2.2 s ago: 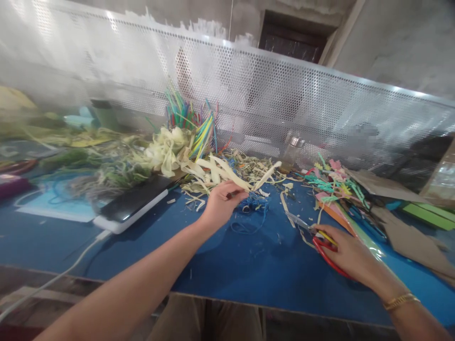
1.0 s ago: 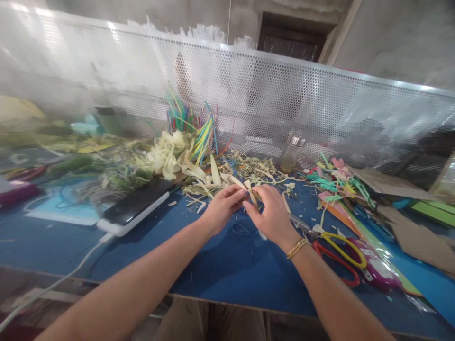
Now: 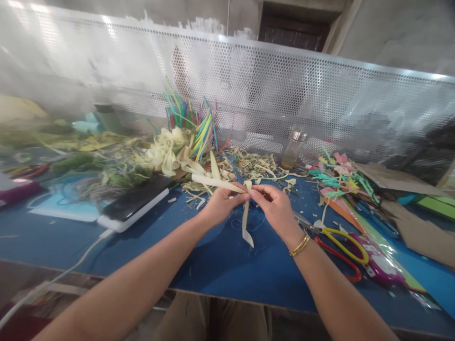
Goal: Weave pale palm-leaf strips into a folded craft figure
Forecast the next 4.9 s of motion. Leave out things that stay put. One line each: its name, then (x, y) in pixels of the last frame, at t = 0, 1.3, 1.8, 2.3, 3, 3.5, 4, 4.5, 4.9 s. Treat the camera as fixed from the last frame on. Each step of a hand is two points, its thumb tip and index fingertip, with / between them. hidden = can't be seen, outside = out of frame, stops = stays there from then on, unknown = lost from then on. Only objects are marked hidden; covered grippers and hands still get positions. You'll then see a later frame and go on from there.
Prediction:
left hand: (252, 198)/(250, 196) (248, 192)/(243, 190) (247, 192)/(243, 189) (243, 187)/(240, 187) (242, 186)/(239, 189) (244, 187)/(240, 192) (249, 192)/(246, 196) (251, 195)/(248, 195) (247, 192)/(243, 195)
right hand: (252, 193)/(250, 192) (247, 198)/(251, 200) (250, 199)/(250, 202) (256, 196)/(252, 188) (261, 196)/(253, 186) (255, 195)/(248, 194) (253, 194)/(253, 195) (253, 195)/(253, 195) (251, 200)/(245, 198)

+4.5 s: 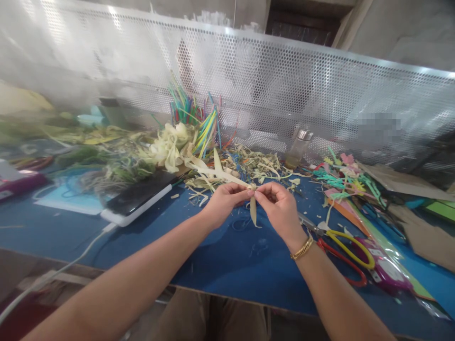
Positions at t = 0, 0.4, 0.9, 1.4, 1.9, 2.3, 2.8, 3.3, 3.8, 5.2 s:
left hand: (255, 194)/(252, 194) (251, 190)/(247, 194) (254, 198)/(254, 199) (254, 198)/(251, 194) (252, 194)/(249, 204) (248, 188)/(243, 193) (244, 192)/(242, 195) (249, 198)/(243, 204) (254, 197)/(249, 201) (249, 188)/(244, 197)
right hand: (257, 194)/(258, 194) (255, 199)/(249, 196) (255, 194)/(256, 187) (255, 192)/(255, 200) (256, 192)/(253, 200) (253, 198)/(252, 195) (253, 201)/(245, 196) (256, 200)/(245, 198) (259, 193)/(258, 194) (256, 193)/(253, 194)

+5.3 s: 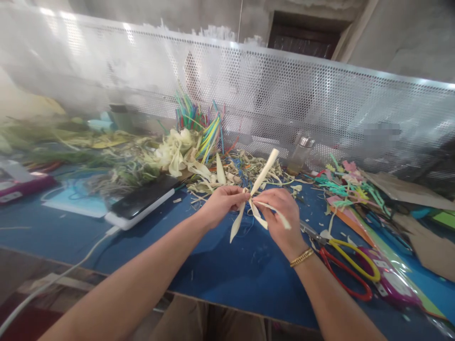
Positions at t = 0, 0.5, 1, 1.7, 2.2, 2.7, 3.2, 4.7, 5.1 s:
pale woven palm-leaf strips: (251, 197) (252, 202) (255, 209) (250, 205) (252, 204) (253, 202) (253, 202) (251, 192) (247, 198)
left hand: (252, 196)/(243, 205) (255, 207)/(251, 204) (258, 211)/(253, 214) (256, 202)/(247, 208) (255, 202)/(250, 200) (254, 196)/(251, 201) (254, 199)/(252, 205) (246, 191)/(249, 196) (240, 199)/(244, 202)
right hand: (257, 203)/(253, 203) (257, 202)/(259, 208) (258, 202)/(258, 199) (259, 200)/(253, 200) (255, 204)/(258, 212) (259, 199)/(256, 205) (258, 200)/(261, 200) (256, 202)/(254, 210) (255, 205)/(249, 206)

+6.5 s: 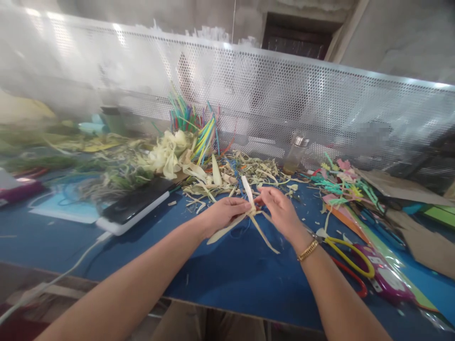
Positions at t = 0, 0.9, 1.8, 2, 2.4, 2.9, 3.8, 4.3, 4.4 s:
pale woven palm-leaf strips: (252, 210) (250, 211) (250, 202) (249, 200) (245, 199) (249, 200) (253, 202) (254, 209) (254, 210)
left hand: (255, 207)/(253, 215) (253, 206)/(244, 222) (249, 200)/(250, 206) (249, 199)/(248, 204) (251, 204)/(244, 206) (252, 200)/(246, 212) (254, 197)/(255, 214) (257, 204)/(257, 218) (259, 206)/(257, 219)
right hand: (262, 194)/(256, 196) (263, 197)/(254, 205) (266, 194)/(267, 200) (251, 209)/(253, 210) (253, 208)/(255, 212) (265, 195)/(262, 197) (253, 199)/(253, 209) (260, 195)/(255, 202) (261, 194)/(256, 202)

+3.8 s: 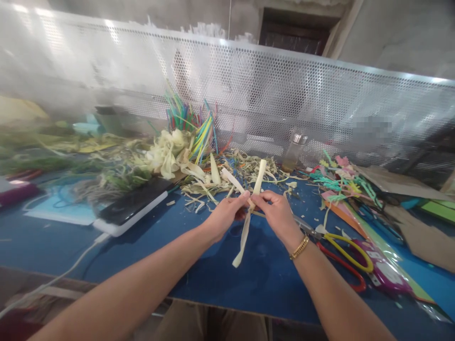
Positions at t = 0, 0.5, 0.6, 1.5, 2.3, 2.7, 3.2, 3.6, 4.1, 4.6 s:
pale woven palm-leaf strips: (252, 201) (253, 208) (253, 209) (244, 192) (236, 186) (238, 184) (243, 191) (248, 206) (250, 205) (252, 215)
left hand: (253, 195)/(254, 212) (256, 202)/(256, 216) (258, 205)/(256, 218) (249, 195)/(243, 205) (237, 184)/(233, 195) (240, 188)/(238, 186) (243, 190)/(242, 197) (255, 206)/(253, 216) (250, 202)/(251, 200) (257, 214)/(248, 224)
right hand: (252, 197)/(252, 207) (259, 193)/(254, 201) (260, 192)/(255, 201) (253, 204)/(255, 216) (250, 208)/(254, 222) (252, 207)/(255, 221) (260, 196)/(256, 207) (250, 201)/(250, 209) (260, 194)/(259, 200) (250, 204)/(250, 209)

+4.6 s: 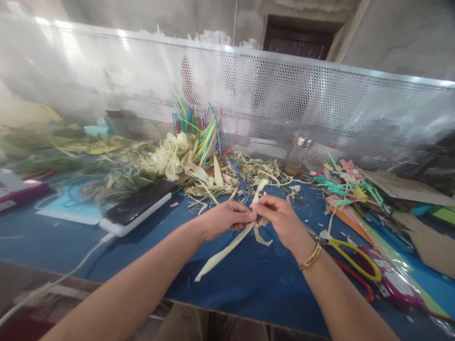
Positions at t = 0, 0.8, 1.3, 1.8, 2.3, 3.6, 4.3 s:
pale woven palm-leaf strips: (255, 218) (255, 227) (251, 198) (250, 200) (247, 196) (254, 211) (247, 201)
left hand: (260, 217)/(251, 227) (262, 229)/(260, 236) (253, 204)/(255, 203) (255, 208)/(250, 209) (253, 201)/(250, 202) (259, 214)/(257, 218) (249, 195)/(252, 205)
right hand: (253, 207)/(253, 212) (255, 203)/(258, 208) (257, 206)/(256, 208) (258, 203)/(262, 205) (248, 211)/(254, 222) (260, 198)/(262, 204) (255, 207)/(256, 217)

